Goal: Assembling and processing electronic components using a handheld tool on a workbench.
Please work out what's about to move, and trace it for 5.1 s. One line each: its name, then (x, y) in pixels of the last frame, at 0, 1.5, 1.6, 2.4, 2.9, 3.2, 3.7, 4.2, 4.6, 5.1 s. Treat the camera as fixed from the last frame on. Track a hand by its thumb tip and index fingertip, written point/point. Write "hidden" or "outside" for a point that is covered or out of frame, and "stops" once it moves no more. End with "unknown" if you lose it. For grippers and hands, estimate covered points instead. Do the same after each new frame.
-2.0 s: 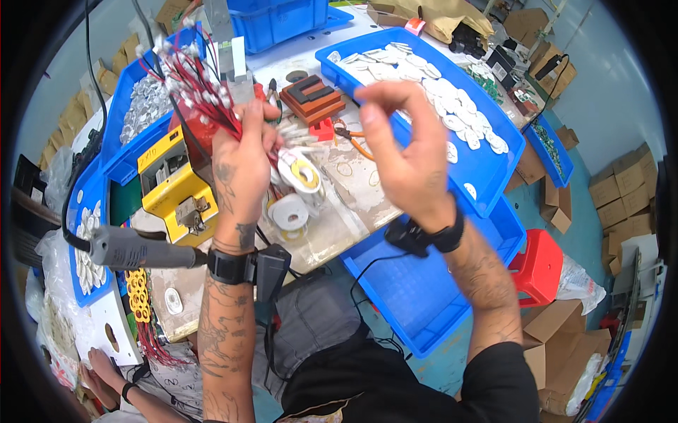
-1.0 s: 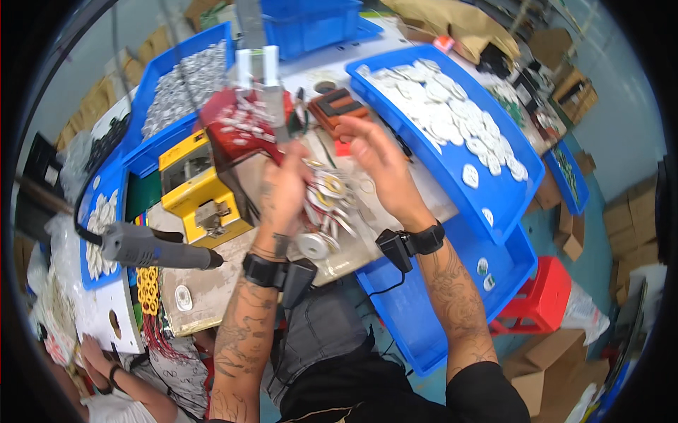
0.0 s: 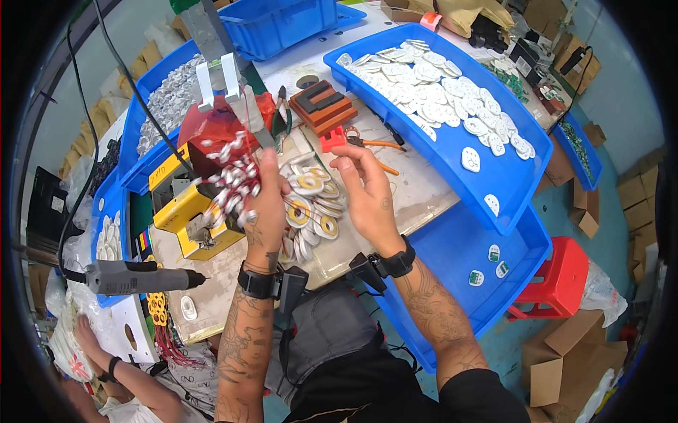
bundle of red wires with white and yellow discs: (270, 196) (301, 179) (293, 175) (308, 171) (290, 156) (291, 166) (292, 166) (289, 176) stops
left hand: (262, 151)/(280, 187) (303, 176)/(296, 153) (301, 175)/(293, 148) (321, 173)/(300, 150) (300, 147)/(305, 153) (302, 152)/(309, 163) (298, 153)/(309, 165) (302, 159)/(306, 172) (306, 159)/(308, 168) (303, 158)/(305, 159)
right hand: (343, 162)/(337, 153) (363, 175)/(362, 165) (363, 175)/(362, 165) (300, 171)/(307, 150) (291, 153)/(294, 122) (316, 116)/(320, 102) (305, 143)/(308, 127) (309, 144)/(314, 145) (324, 137)/(318, 118) (308, 136)/(312, 128)

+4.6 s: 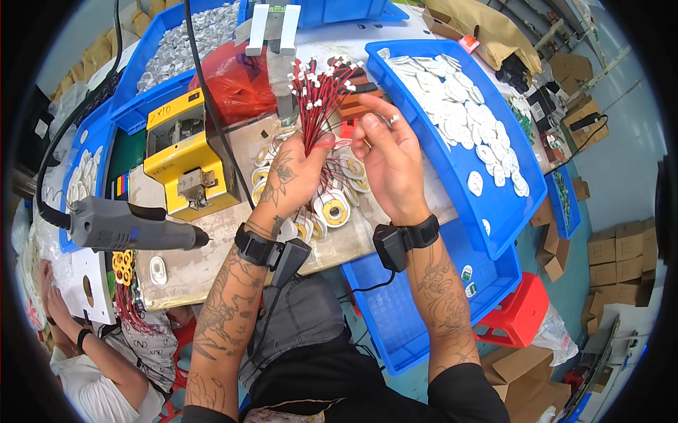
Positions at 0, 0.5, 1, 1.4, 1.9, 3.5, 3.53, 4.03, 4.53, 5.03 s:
bundle of red wires with white and yellow discs: (310, 151) (311, 149) (316, 148) (315, 148) (314, 148) (324, 149) (324, 148) (328, 154) (331, 147) (333, 146)
left hand: (330, 139)/(327, 148) (328, 137)/(324, 138) (329, 146)/(323, 149) (330, 140)/(324, 149) (326, 138)/(323, 152) (345, 139)/(333, 148) (344, 141)/(334, 149) (347, 158)/(335, 149) (344, 154)/(347, 155) (344, 154)/(347, 152)
right hand: (364, 123)/(359, 103) (347, 117)/(350, 110) (362, 107)/(372, 90) (358, 111)/(365, 96) (377, 118)/(394, 95) (362, 166)/(358, 154) (367, 159)/(363, 144) (352, 135)/(354, 129) (352, 132)/(343, 120) (352, 132)/(343, 122)

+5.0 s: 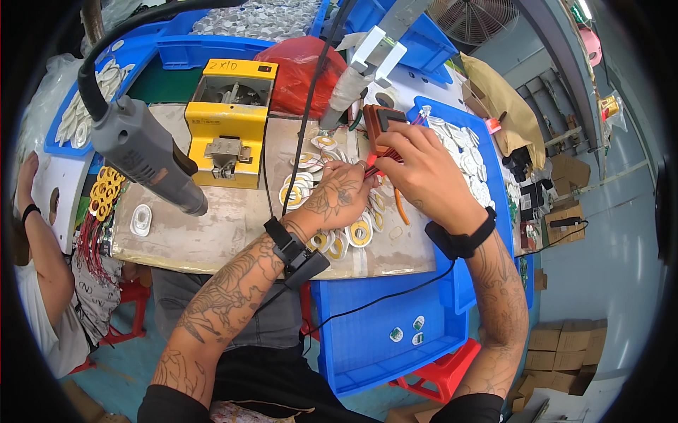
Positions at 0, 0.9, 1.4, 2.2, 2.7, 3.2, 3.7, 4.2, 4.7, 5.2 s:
bundle of red wires with white and yellow discs: (367, 174) (362, 175) (360, 176) (357, 177) (356, 182) (360, 179) (365, 183) (339, 185) (338, 177) (368, 246)
left hand: (368, 184)/(369, 183) (369, 181)/(367, 182) (367, 179)/(365, 182) (365, 179)/(362, 180) (366, 180)/(358, 178) (373, 184)/(360, 183) (369, 193)/(360, 186) (346, 193)/(345, 192) (344, 181)/(338, 173) (347, 247)/(373, 234)
right hand: (395, 172)/(392, 160) (426, 170)/(435, 151) (426, 157)/(431, 149) (398, 170)/(403, 160) (422, 163)/(417, 158) (443, 142)/(439, 139) (443, 173)/(429, 173) (406, 148)/(387, 147) (396, 231)/(390, 218) (370, 238)/(361, 229)

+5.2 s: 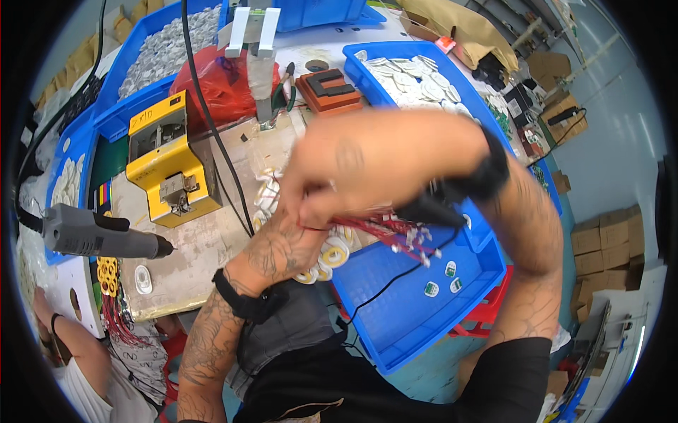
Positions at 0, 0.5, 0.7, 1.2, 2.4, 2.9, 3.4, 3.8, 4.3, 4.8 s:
bundle of red wires with white and yellow discs: (334, 222) (282, 179) (290, 180) (279, 176) (281, 177) (282, 177) (266, 183) (247, 200) (247, 210) (281, 190)
left hand: (321, 229)/(340, 206) (283, 181)/(295, 175) (293, 182)/(303, 176) (281, 174)/(298, 172) (271, 174)/(300, 180) (272, 174)/(295, 183) (251, 167)/(286, 166) (234, 172)/(259, 173) (223, 187)/(242, 200) (274, 187)/(284, 184)
right hand: (320, 216)/(313, 209) (330, 200)/(330, 195) (324, 212)/(324, 205) (303, 193)/(300, 179) (290, 182)/(299, 158) (296, 168)/(296, 162) (327, 130)/(328, 128) (270, 244)/(273, 228) (295, 239)/(305, 217) (356, 134)/(352, 124)

